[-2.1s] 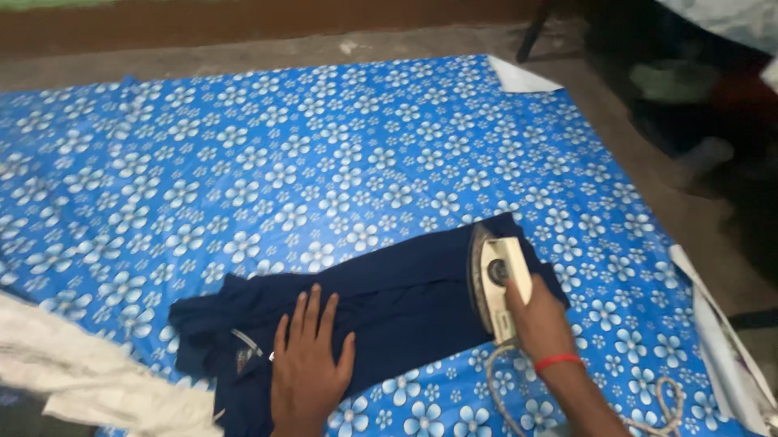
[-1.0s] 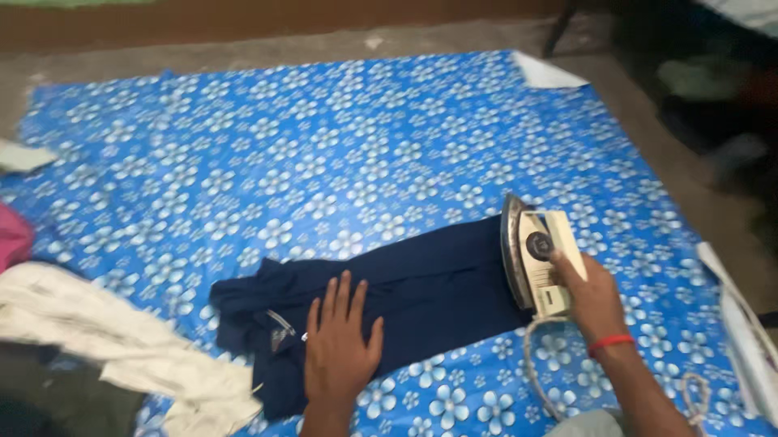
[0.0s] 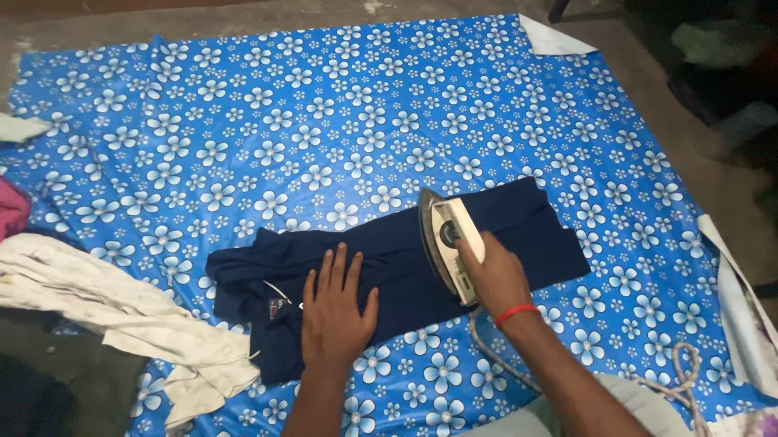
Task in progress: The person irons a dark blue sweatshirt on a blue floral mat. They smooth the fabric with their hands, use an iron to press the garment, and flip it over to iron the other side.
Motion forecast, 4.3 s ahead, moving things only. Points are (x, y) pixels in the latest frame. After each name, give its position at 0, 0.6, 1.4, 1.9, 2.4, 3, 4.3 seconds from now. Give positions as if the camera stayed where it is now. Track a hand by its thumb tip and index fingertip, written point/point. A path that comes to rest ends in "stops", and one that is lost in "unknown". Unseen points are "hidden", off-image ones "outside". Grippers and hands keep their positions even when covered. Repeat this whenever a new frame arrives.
cream electric iron: (452, 246) (473, 254) (479, 248) (474, 255) (491, 263) (493, 270) (496, 238)
right hand: (458, 246)/(473, 254) (477, 252)/(490, 259) (486, 247)/(495, 255) (483, 258)/(492, 266) (496, 267)/(538, 240) (695, 227)/outside (506, 253)/(514, 222)

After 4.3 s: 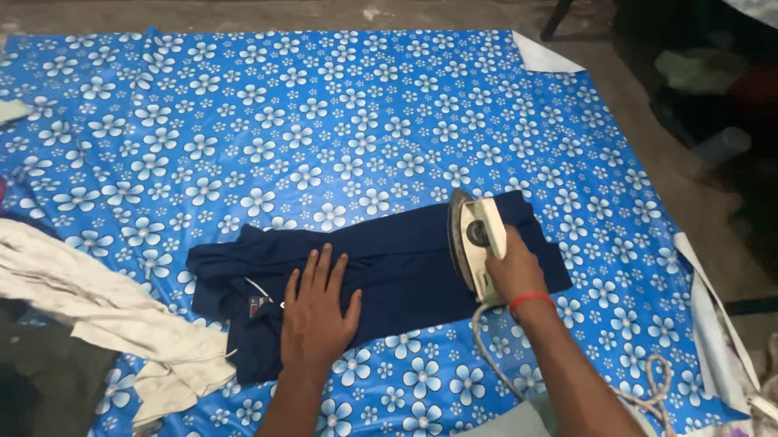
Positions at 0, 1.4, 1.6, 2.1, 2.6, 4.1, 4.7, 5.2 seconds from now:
cream electric iron: (478, 245) (514, 238) (518, 245) (527, 243) (582, 251) (604, 279) stops
navy blue shirt: (379, 277) (377, 273) (379, 273) (381, 273) (384, 272) (376, 292) (441, 266) (526, 126)
left hand: (357, 291)/(341, 253) (360, 289)/(344, 252) (360, 289)/(344, 251) (359, 289)/(344, 252) (358, 290)/(343, 253) (366, 264)/(357, 260) (452, 306)/(437, 265) (453, 313)/(442, 276)
right hand: (487, 260)/(496, 231) (503, 264)/(524, 238) (507, 268)/(529, 243) (516, 269)/(537, 244) (575, 277)/(598, 256) (463, 277)/(464, 253) (464, 274)/(453, 251) (472, 228)/(492, 189)

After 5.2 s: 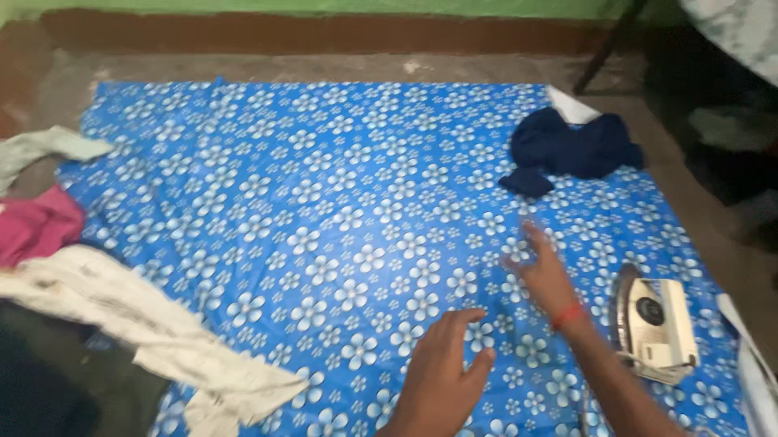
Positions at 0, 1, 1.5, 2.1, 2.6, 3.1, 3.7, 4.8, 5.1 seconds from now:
navy blue trousers: outside outside outside outside (64, 397) outside (152, 430) (482, 242) (641, 268)
left hand: (492, 350)/(481, 312) (456, 328)/(440, 278) (89, 436)/outside outside (258, 181)/(286, 123) (364, 414)/(364, 372) outside unknown
right hand: (508, 263)/(528, 224) (455, 400)/(477, 411) (455, 393)/(480, 404) (456, 404)/(482, 415) (459, 407)/(484, 418) (448, 391)/(463, 407) (410, 363)/(382, 348) (639, 117)/(623, 80) (543, 155)/(568, 96)

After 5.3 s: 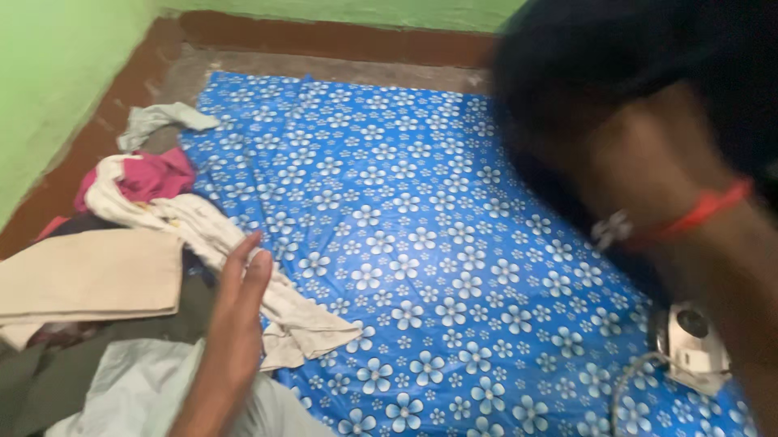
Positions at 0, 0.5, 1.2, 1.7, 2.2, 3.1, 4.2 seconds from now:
navy blue trousers: (632, 85) (478, 283) (481, 276) (470, 270) (485, 262) (475, 282) (478, 286)
left hand: (260, 263)/(255, 240) (419, 287)/(392, 250) (424, 347)/(422, 293) (416, 348)/(406, 299) (408, 327)/(397, 315) (446, 333)/(411, 339) (417, 353)/(426, 287)
right hand: (485, 198)/(486, 142) (547, 345)/(540, 320) (595, 256)/(618, 214) (599, 259)/(606, 246) (609, 253)/(634, 224) (567, 303)/(584, 273) (565, 284)/(585, 244)

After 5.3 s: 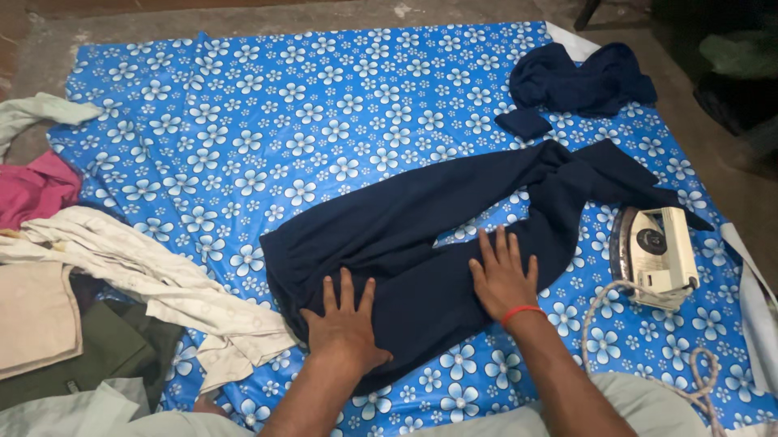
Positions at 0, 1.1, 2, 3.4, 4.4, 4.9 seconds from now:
cream electric iron: (653, 252) (653, 252) (653, 252) (645, 255) (457, 304) (447, 316)
navy blue trousers: (419, 261) (437, 262) (429, 256) (427, 261) (420, 252) (414, 254)
off-white long garment: (158, 273) (158, 273) (124, 265) (133, 263) stops
right hand: (472, 263)/(484, 230) (420, 285)/(427, 243) (418, 292)/(420, 248) (637, 258)/(701, 221) (470, 315)/(469, 291) (445, 314)/(439, 300)

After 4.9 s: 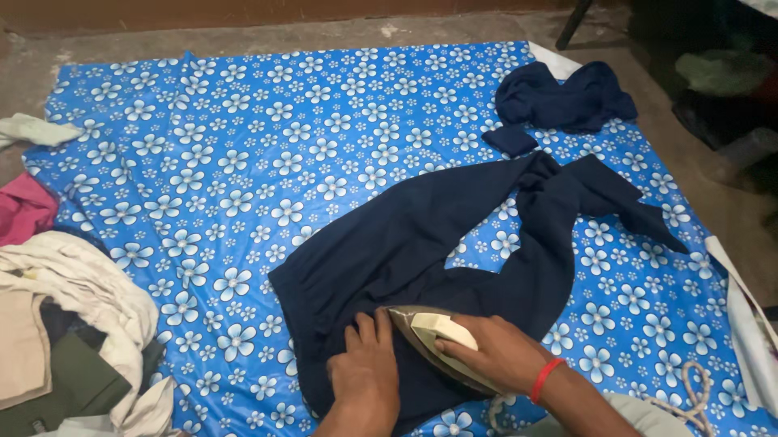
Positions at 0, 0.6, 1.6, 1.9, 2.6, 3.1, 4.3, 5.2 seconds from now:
cream electric iron: (444, 346) (449, 342) (457, 353) (457, 327) (469, 344) (464, 357) (468, 317) (456, 322)
left hand: (387, 388)/(371, 317) (376, 381)/(364, 309) (414, 343)/(393, 297) (413, 346)/(391, 295) (414, 342)/(379, 290) (405, 338)/(372, 288) (399, 324)/(371, 279) (401, 323)/(373, 278)
right hand: (441, 344)/(434, 326) (448, 339)/(450, 329) (454, 336)/(457, 325) (451, 308)/(460, 315) (465, 326)/(473, 324) (463, 342)/(470, 341) (462, 299)/(470, 308) (450, 300)/(456, 310)

